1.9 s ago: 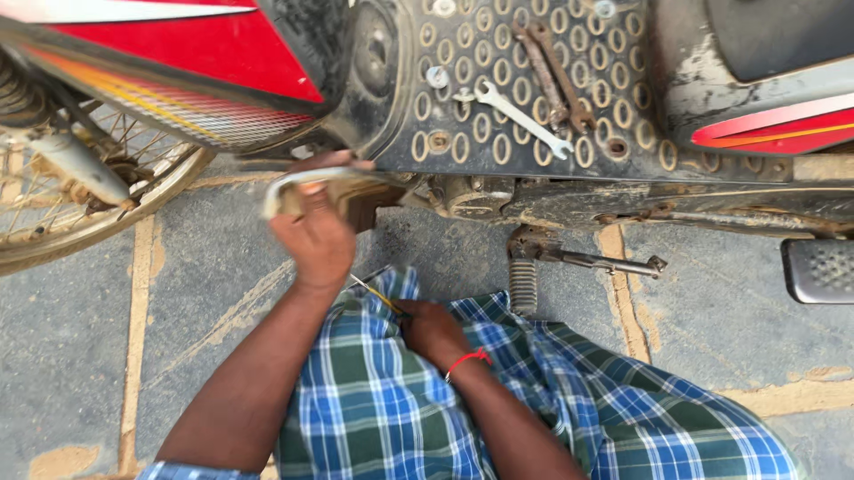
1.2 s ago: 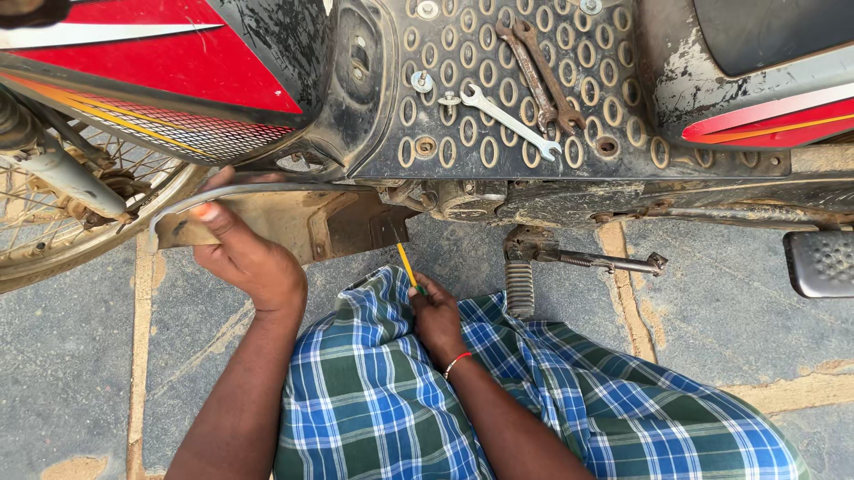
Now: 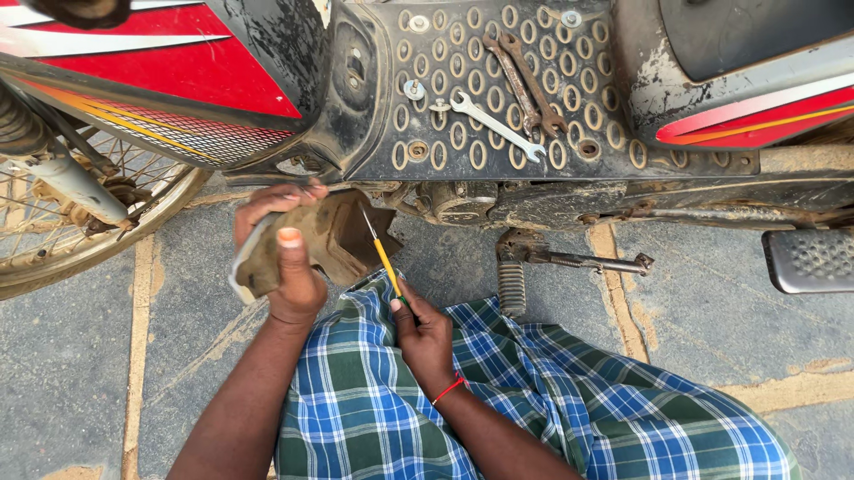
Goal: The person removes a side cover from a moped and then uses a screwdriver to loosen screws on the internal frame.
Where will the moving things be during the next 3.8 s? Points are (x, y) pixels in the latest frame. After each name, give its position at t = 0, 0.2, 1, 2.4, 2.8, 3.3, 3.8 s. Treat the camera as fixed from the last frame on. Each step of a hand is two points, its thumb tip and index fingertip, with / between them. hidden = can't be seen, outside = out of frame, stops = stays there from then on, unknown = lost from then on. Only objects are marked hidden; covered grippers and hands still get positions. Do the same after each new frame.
dusty grey-brown side cover: (320, 237) (315, 235) (304, 238) (284, 231) (280, 238) (283, 232) (273, 234)
yellow and green screwdriver: (394, 283) (400, 279) (409, 282) (414, 298) (412, 303) (396, 298) (398, 275)
left hand: (297, 233)/(293, 203) (278, 227)/(290, 194) (248, 230)/(301, 199) (194, 230)/(198, 206) (173, 246)/(167, 210) (196, 236)/(202, 223) (170, 238)/(170, 222)
right hand: (393, 304)/(397, 279) (397, 298)/(403, 274) (419, 301)/(417, 279) (420, 313)/(421, 299) (419, 318)/(419, 308) (397, 318)/(401, 298) (397, 291)/(396, 275)

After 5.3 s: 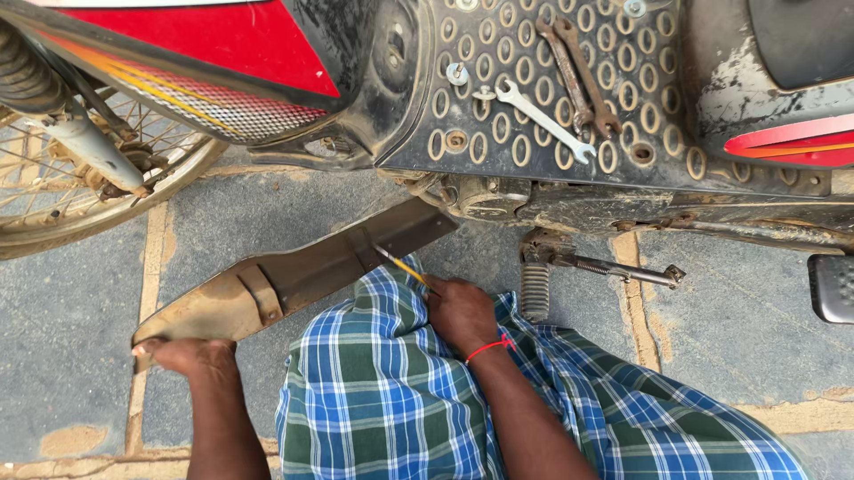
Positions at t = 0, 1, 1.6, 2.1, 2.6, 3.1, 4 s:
dusty grey-brown side cover: (287, 280) (230, 248) (299, 224) (321, 234) (326, 235) (332, 233) (316, 228)
yellow and green screwdriver: (416, 276) (402, 268) (403, 269) (399, 269) (400, 259) (408, 257) (415, 282)
left hand: (138, 350)/(168, 320) (103, 270)/(145, 227) (278, 222)/(261, 166) (345, 233)/(335, 183) (348, 230)/(368, 194) (355, 223)/(374, 197) (334, 216)/(353, 185)
right hand: (430, 299)/(428, 281) (409, 292)/(411, 269) (405, 286)/(407, 270) (399, 285)/(400, 263) (418, 291)/(408, 261) (429, 288)/(415, 262) (421, 295)/(412, 282)

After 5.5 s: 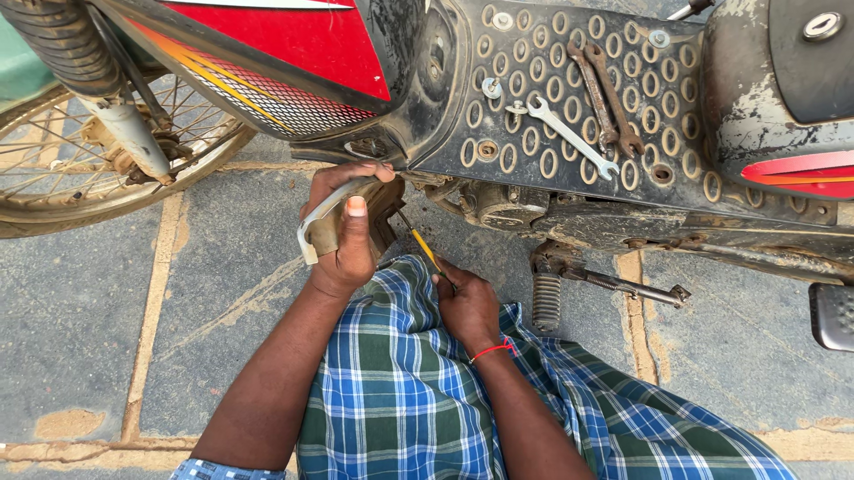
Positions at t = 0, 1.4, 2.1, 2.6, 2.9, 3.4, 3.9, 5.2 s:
dusty grey-brown side cover: (344, 216) (291, 273) (176, 207) (111, 210) (141, 203) (147, 217) (156, 221) (118, 192)
yellow and green screwdriver: (431, 257) (434, 285) (431, 279) (429, 272) (446, 265) (449, 248) (444, 238) (433, 247)
left hand: (361, 199)/(368, 170) (310, 242)/(312, 214) (112, 163)/(111, 153) (59, 144)/(55, 152) (106, 156)/(76, 164) (112, 168)/(101, 168) (69, 182)/(59, 195) (184, 210)/(20, 186)
right hand: (435, 278)/(437, 257) (436, 302)/(441, 284) (433, 297)/(438, 279) (427, 288)/(438, 271) (441, 286)/(445, 277) (445, 272)/(448, 258) (438, 262)/(437, 253) (426, 271)/(426, 260)

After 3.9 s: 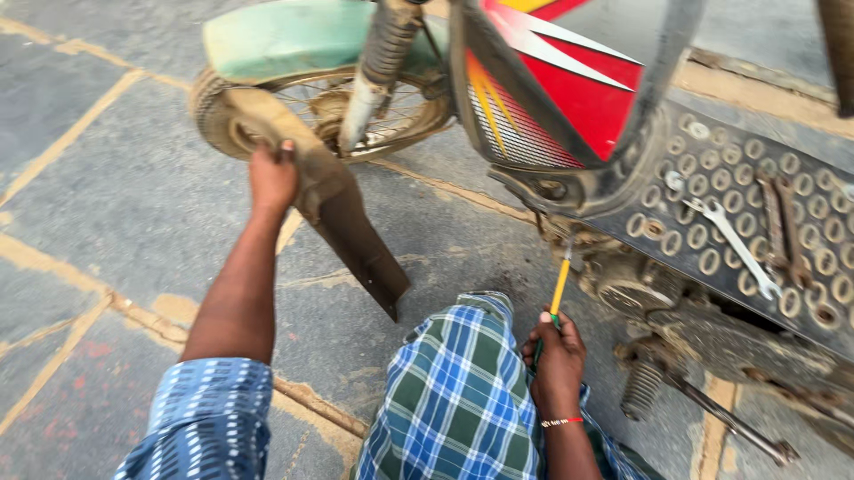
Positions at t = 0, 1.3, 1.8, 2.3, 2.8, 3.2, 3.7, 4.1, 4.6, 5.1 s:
dusty grey-brown side cover: (320, 189) (331, 161) stops
yellow and green screwdriver: (558, 297) (540, 301) (541, 318) (593, 326) (557, 345) (572, 338) (570, 337) (579, 330) (559, 281) (541, 326)
left hand: (286, 139)/(272, 145) (424, 196)/(352, 142) (602, 282)/(591, 251) (597, 277)/(587, 272) (580, 291)/(581, 284) (597, 289)/(598, 294) (596, 300)/(598, 300) (603, 289)/(603, 294) (568, 283)/(567, 290) (561, 271)/(567, 265)
right hand: (545, 316)/(544, 308) (527, 319)/(527, 310) (535, 332)/(530, 326) (598, 344)/(581, 339) (555, 359)/(562, 348) (585, 354)/(572, 338) (564, 349)/(562, 343) (592, 348)/(562, 349) (527, 350)/(510, 348) (545, 339)/(526, 330)

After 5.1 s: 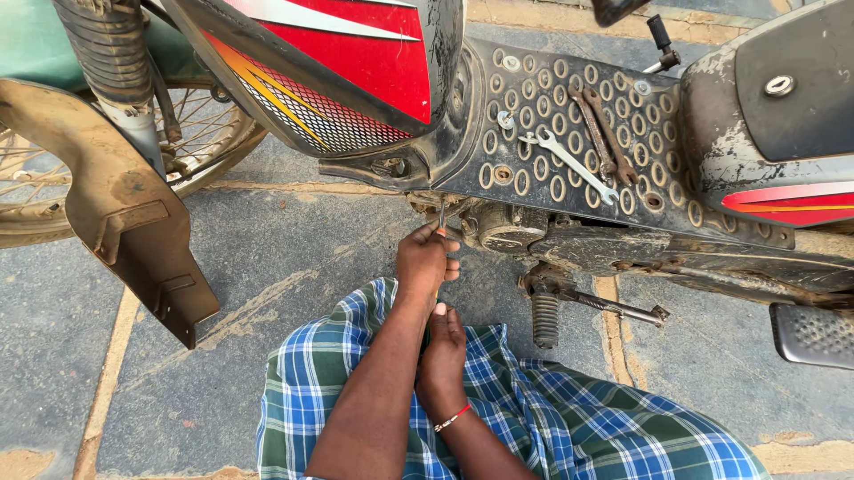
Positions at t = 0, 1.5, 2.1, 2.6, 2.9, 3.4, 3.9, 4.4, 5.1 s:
yellow and green screwdriver: (436, 293) (434, 258) (464, 245) (465, 250) (450, 260) (451, 304) (450, 278) (450, 264) (449, 274)
left hand: (438, 233)/(443, 225) (432, 207)/(437, 204) (446, 199)/(447, 200) (447, 198)/(446, 199) (445, 202)/(439, 199) (461, 228)/(454, 216) (446, 227)/(451, 225) (446, 229)/(450, 224) (453, 229)/(456, 224)
right hand: (442, 305)/(423, 304) (428, 300)/(448, 261) (466, 282)/(492, 259) (466, 297)/(481, 292) (446, 309)/(454, 295) (442, 329)/(448, 317) (450, 305)/(461, 285) (456, 288)/(457, 270) (450, 293)/(447, 278)

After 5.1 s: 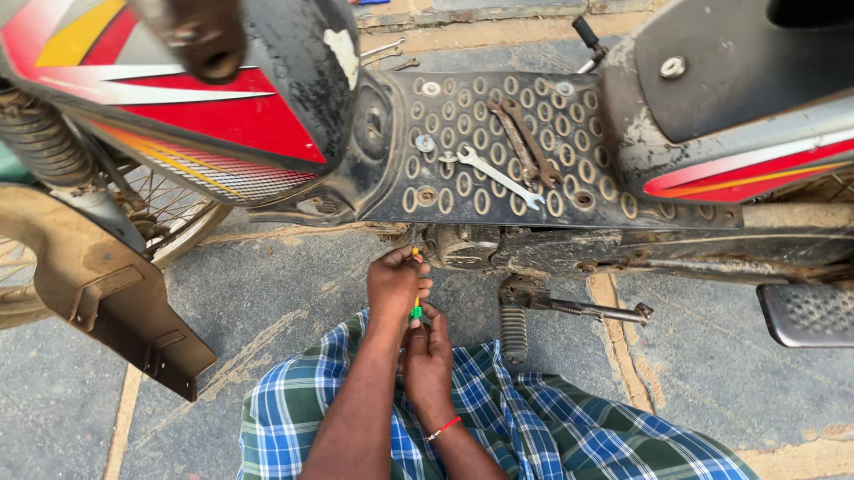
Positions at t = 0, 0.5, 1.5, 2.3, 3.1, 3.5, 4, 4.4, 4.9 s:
yellow and green screwdriver: (416, 301) (414, 310) (406, 289) (404, 287) (404, 277) (405, 271) (404, 279) (415, 277) (423, 274)
left hand: (416, 256)/(421, 250) (408, 269)/(412, 255) (398, 238)/(401, 225) (404, 231)/(399, 217) (404, 225)/(412, 223) (403, 222)/(414, 220) (393, 228)/(394, 217) (404, 228)/(412, 217) (405, 229)/(402, 213)
right hand: (415, 320)/(413, 305) (414, 323)/(408, 312) (399, 308)/(397, 292) (417, 298)/(395, 317) (391, 305)/(395, 279) (389, 302)/(398, 267) (398, 300)/(400, 269) (405, 313)/(418, 275) (414, 316)/(424, 280)

